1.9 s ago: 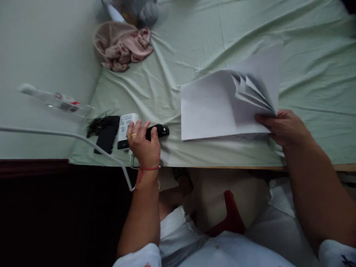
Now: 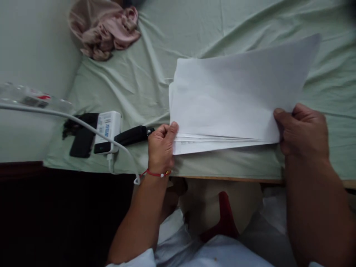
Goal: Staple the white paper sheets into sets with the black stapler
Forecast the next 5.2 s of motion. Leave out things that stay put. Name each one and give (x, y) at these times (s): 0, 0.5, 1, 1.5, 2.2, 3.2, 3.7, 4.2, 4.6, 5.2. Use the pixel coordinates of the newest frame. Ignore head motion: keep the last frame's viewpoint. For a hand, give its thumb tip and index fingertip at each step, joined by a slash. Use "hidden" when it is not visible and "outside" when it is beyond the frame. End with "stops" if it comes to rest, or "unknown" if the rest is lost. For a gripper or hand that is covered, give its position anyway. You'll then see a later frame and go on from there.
stack of white paper sheets: (233, 100) (241, 92) (250, 86) (243, 87) (233, 102) (235, 81) (242, 110) (240, 100) (246, 107) (240, 116)
left hand: (179, 120)/(172, 136) (173, 117)/(172, 126) (179, 118)/(175, 124) (168, 115)/(171, 120) (177, 122)/(176, 123) (167, 128)/(153, 117) (180, 131)/(168, 119) (185, 124)/(179, 121) (184, 128)/(178, 122) unknown
right hand: (272, 111)/(273, 108) (275, 110)/(277, 106) (283, 107)/(288, 100) (273, 111)/(284, 112) (269, 111)/(273, 108) (293, 113)/(306, 99) (275, 121)/(283, 113) (265, 122)/(271, 118) (265, 124)/(274, 109) (259, 126)/(265, 112)

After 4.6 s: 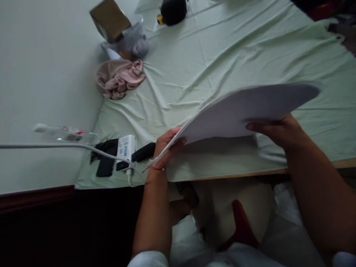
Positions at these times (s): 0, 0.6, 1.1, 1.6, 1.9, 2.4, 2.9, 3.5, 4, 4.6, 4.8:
stack of white paper sheets: (228, 116) (226, 123) (219, 108) (222, 126) (219, 113) (210, 112) (210, 110) (199, 105) (198, 112) (198, 115) (198, 115)
right hand: (244, 125)/(250, 113) (241, 128)/(245, 116) (245, 115)/(249, 119) (241, 128)/(247, 119) (243, 123)/(247, 119) (235, 130)/(242, 134) (235, 127)/(242, 130) (224, 126)/(237, 126) (219, 128)/(228, 131) stops

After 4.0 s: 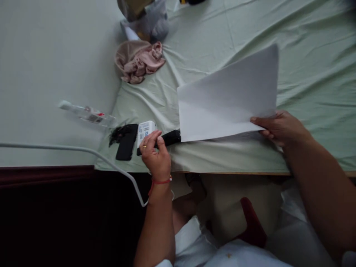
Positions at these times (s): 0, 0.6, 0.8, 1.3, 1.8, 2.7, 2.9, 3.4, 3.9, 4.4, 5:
stack of white paper sheets: (228, 100) (227, 104) (228, 105) (224, 110) (259, 80) (274, 98) (271, 99) (269, 95) (275, 90) (278, 89) (265, 101)
left hand: (158, 137)/(162, 133) (175, 136)/(177, 133) (176, 137)/(178, 134) (177, 137)/(178, 133) (186, 124)/(197, 135) (230, 126)/(223, 125) (221, 121)/(216, 131) (221, 120)/(217, 128) (228, 123)/(218, 130) (230, 120)/(218, 131) (214, 121)/(208, 128)
right hand: (250, 121)/(264, 123) (249, 123)/(263, 125) (248, 123)/(262, 126) (254, 119)/(254, 125) (286, 105)/(300, 108) (316, 110)/(320, 107) (314, 110)/(318, 106) (306, 106)/(317, 105) (312, 105)/(318, 102) (311, 106)/(318, 104) (304, 112)/(309, 108)

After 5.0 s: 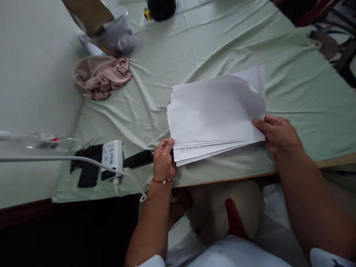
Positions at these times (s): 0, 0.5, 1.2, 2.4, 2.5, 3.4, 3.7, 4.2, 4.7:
stack of white paper sheets: (217, 116) (215, 112) (222, 113) (227, 125) (225, 114) (222, 122) (212, 110) (199, 117) (194, 123)
left hand: (176, 137)/(173, 143) (173, 134)/(175, 136) (176, 141)/(168, 146) (187, 147)/(180, 142) (186, 143)/(178, 140) (182, 139)/(176, 141) (181, 137)/(180, 135) (175, 142)/(176, 139) (169, 151)/(171, 151)
right hand: (247, 123)/(252, 120) (251, 119)/(252, 115) (250, 122)/(259, 109) (241, 132)/(248, 127) (243, 129)/(247, 124) (239, 129)/(246, 123) (245, 120)/(248, 126) (240, 117)/(255, 130) (225, 138)/(239, 146)

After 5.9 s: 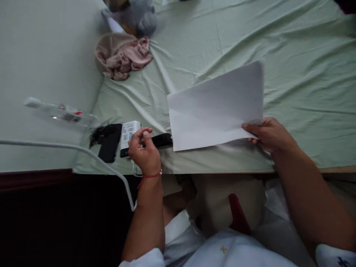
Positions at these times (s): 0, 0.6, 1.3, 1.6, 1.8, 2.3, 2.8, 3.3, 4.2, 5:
stack of white paper sheets: (217, 110) (214, 109) (226, 104) (242, 101) (241, 108) (232, 119) (240, 106) (245, 98) (235, 111) (237, 83)
left hand: (145, 132)/(150, 130) (162, 133)/(166, 129) (157, 131)/(159, 128) (169, 129)/(183, 129) unknown
right hand: (237, 126)/(246, 131) (231, 125)/(241, 129) (250, 119)/(259, 124) (269, 121)/(283, 126) (275, 124)/(277, 127) (275, 122)/(275, 121) (275, 117)/(278, 115) (273, 114)/(280, 113) (265, 121)/(273, 120) (279, 118)/(281, 112)

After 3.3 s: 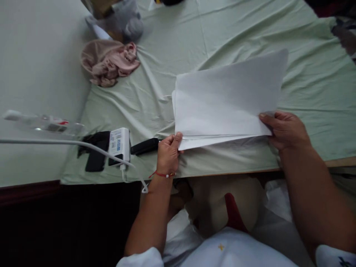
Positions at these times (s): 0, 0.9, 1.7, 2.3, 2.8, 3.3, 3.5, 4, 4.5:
stack of white paper sheets: (227, 102) (218, 115) (215, 88) (230, 100) (229, 102) (228, 104) (230, 109) (232, 115) (231, 122)
left hand: (185, 130)/(180, 144) (179, 130)/(175, 140) (177, 123)/(172, 124) (182, 128)/(178, 129) unknown
right hand: (255, 115)/(261, 115) (247, 123)/(254, 121) (257, 120)/(260, 114) (268, 113)/(276, 114) unknown

